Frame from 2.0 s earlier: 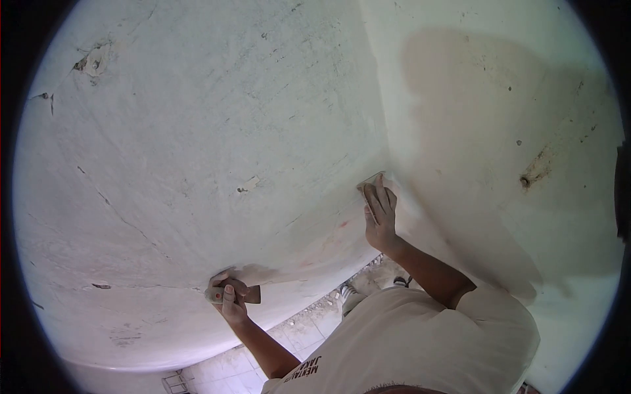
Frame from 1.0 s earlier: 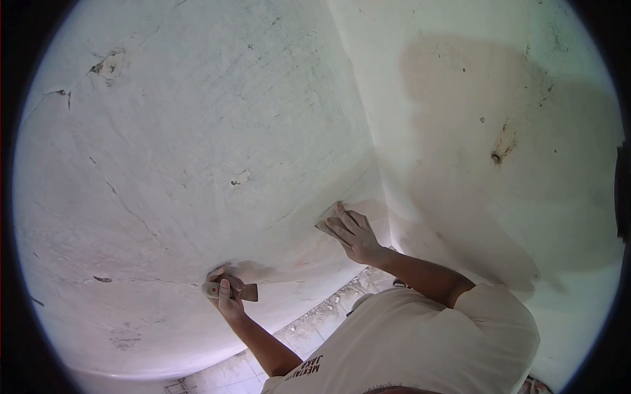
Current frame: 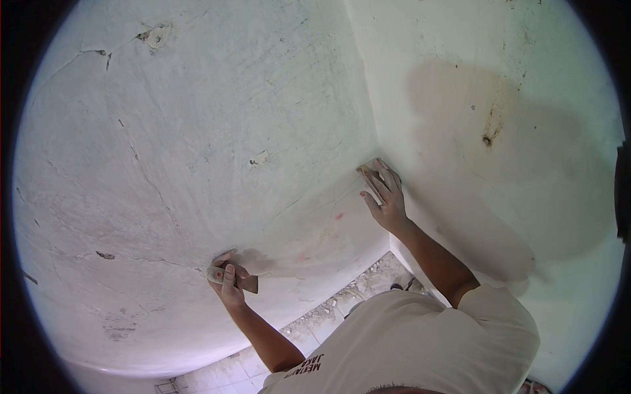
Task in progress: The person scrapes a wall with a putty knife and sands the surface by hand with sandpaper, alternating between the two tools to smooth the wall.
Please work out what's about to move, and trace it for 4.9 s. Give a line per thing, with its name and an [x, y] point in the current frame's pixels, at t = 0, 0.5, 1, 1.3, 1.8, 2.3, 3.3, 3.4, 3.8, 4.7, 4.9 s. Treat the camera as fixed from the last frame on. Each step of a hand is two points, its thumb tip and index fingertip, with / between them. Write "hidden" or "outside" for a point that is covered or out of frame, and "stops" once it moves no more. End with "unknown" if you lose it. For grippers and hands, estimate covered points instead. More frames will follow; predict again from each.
dusty piece of sandpaper: [369, 169] [377, 169] [354, 186] [338, 209] [351, 193] [351, 191] [340, 200] [336, 204] [350, 190] [362, 194] [377, 182]
right hand: [368, 190]/[367, 172] [380, 188]/[376, 168] [355, 205]/[350, 187] [349, 222]/[338, 208] [360, 209]/[354, 189] [363, 207]/[355, 190] [346, 217]/[340, 199] [348, 220]/[340, 202] [353, 210]/[350, 190] [369, 212]/[362, 194] [378, 201]/[373, 181]

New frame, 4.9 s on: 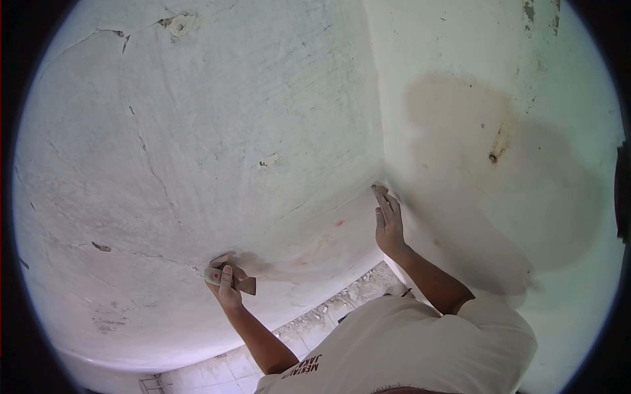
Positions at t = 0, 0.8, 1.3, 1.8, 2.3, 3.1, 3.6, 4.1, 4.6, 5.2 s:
putty knife with gray handle: [230, 281] [232, 280] [321, 267] [316, 272] [314, 266] [255, 269] stops
dusty piece of sandpaper: [380, 191] [372, 199] [346, 246] [346, 257] [343, 259] [369, 199] [365, 192] [368, 194] [367, 199] [370, 202]
left hand: [227, 266]/[226, 257] [230, 263]/[230, 262] [340, 254]/[336, 249] [335, 264]/[335, 259] [330, 267]/[331, 259] [271, 259]/[267, 253] stops
right hand: [380, 211]/[377, 191] [373, 218]/[373, 208] [352, 271]/[348, 256] [340, 275]/[344, 241] [335, 273]/[342, 257] [362, 208]/[372, 200] [362, 204]/[370, 195] [362, 207]/[374, 198] [363, 209]/[373, 190] [364, 210]/[375, 196]

